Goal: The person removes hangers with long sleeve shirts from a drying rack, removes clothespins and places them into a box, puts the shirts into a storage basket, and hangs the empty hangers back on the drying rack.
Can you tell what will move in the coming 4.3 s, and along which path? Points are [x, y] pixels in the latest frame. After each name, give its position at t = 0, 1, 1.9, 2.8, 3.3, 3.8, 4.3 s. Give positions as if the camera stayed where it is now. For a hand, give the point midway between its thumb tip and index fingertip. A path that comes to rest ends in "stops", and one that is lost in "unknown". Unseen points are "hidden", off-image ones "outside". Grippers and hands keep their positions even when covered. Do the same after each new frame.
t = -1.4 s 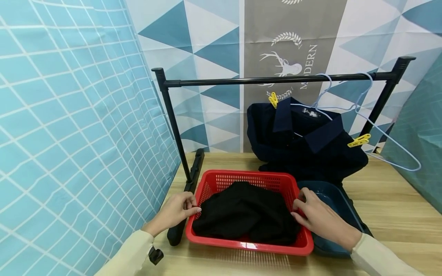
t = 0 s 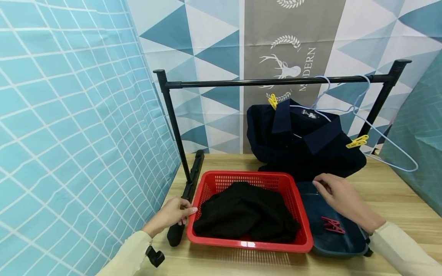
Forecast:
navy long sleeve shirt: [303, 146] [303, 146] [302, 146] [293, 148] [284, 148] [275, 140] [258, 150]
light blue wire hanger: [314, 108] [314, 108] [314, 108] [295, 109] [275, 110] [261, 96] [244, 106]
yellow clothespin: [358, 142] [358, 142] [356, 144] [344, 142] [330, 133] [315, 120] [309, 120]
yellow clothespin: [273, 101] [273, 101] [273, 100] [258, 106] [242, 112] [227, 96] [198, 115]
right hand: [312, 186] [353, 162] [358, 159] [344, 156] [332, 147] [317, 132] [310, 131]

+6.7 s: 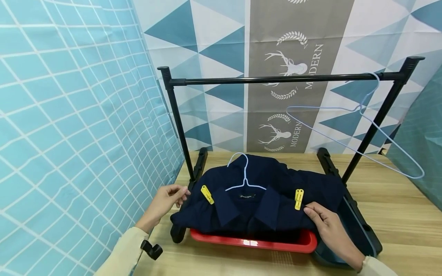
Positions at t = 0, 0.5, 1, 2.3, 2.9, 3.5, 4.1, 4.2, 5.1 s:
yellow clothespin: [299, 199] [301, 196] [300, 196] [297, 190] [297, 193] [304, 190] [317, 191] [318, 192] [331, 206]
left hand: [184, 194] [194, 202] [193, 202] [190, 202] [191, 204] stops
right hand: [303, 213] [304, 210] [301, 209] [295, 189] [296, 193] [304, 189] [318, 189] [319, 190] [329, 203]

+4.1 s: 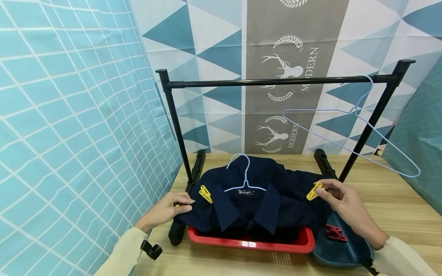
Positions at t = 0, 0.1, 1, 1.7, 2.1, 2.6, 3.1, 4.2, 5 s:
yellow clothespin: [314, 192] [315, 192] [328, 206] [331, 226] [333, 228] [334, 232] [334, 235] [336, 243] [336, 243]
right hand: [315, 189] [316, 190] [326, 203] [324, 225] [326, 232] [328, 240] [330, 242] [319, 215] [284, 207]

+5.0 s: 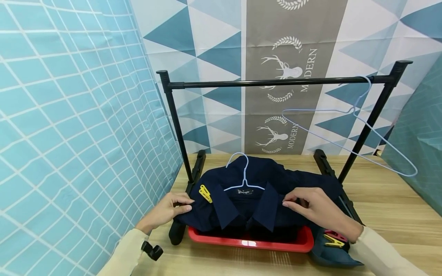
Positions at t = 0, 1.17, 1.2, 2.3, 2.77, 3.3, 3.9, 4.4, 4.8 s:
light blue wire hanger: [245, 183] [245, 175] [245, 175] [246, 183] [246, 184] [246, 183] [246, 182] [246, 182] [246, 172]
yellow clothespin: [206, 193] [206, 193] [206, 193] [204, 195] [204, 194] [205, 194] [206, 191] [206, 186] [215, 189]
right hand: [283, 206] [226, 194] [224, 194] [196, 200] [195, 199] [195, 198] [196, 192] [198, 189] [206, 188]

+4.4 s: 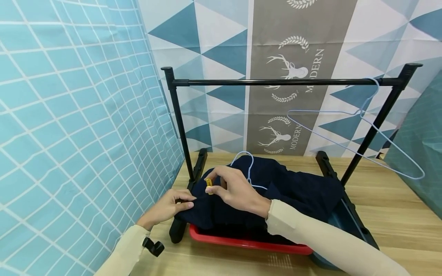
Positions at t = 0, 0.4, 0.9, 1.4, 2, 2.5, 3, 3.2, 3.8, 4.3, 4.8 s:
navy long sleeve shirt: [264, 195] [267, 193] [262, 201] [260, 203] [260, 203] [260, 199] stops
light blue wire hanger: [249, 182] [249, 172] [248, 175] [248, 180] stops
yellow clothespin: [209, 185] [218, 188] [232, 191] [244, 190] [259, 191] [272, 191] [285, 193] [293, 195] [314, 204] [333, 220] [339, 233]
right hand: [202, 188] [209, 188] [224, 189] [237, 189] [254, 190] [267, 188] [281, 191] [289, 193] [312, 201] [330, 216] [333, 232]

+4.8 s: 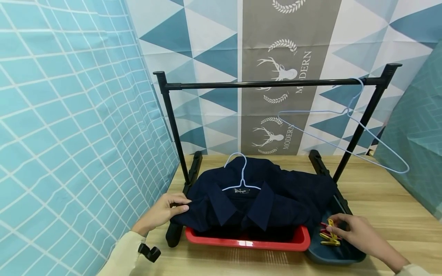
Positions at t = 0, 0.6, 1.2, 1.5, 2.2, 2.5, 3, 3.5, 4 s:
navy long sleeve shirt: [254, 199] [254, 198] [254, 198] [255, 199] [255, 195] [255, 192] [254, 189] stops
light blue wire hanger: [242, 183] [242, 183] [242, 184] [242, 186] [239, 180] [229, 178] [222, 176] [218, 176] [202, 173]
yellow clothespin: [331, 228] [334, 235] [338, 250] stops
left hand: [186, 207] [186, 206] [187, 207] [186, 207] [187, 206] [192, 200] [200, 192] [202, 189] [194, 185]
right hand: [327, 228] [330, 237] [307, 213] [302, 214] [303, 204] [296, 198] [289, 193] [288, 193] [302, 189]

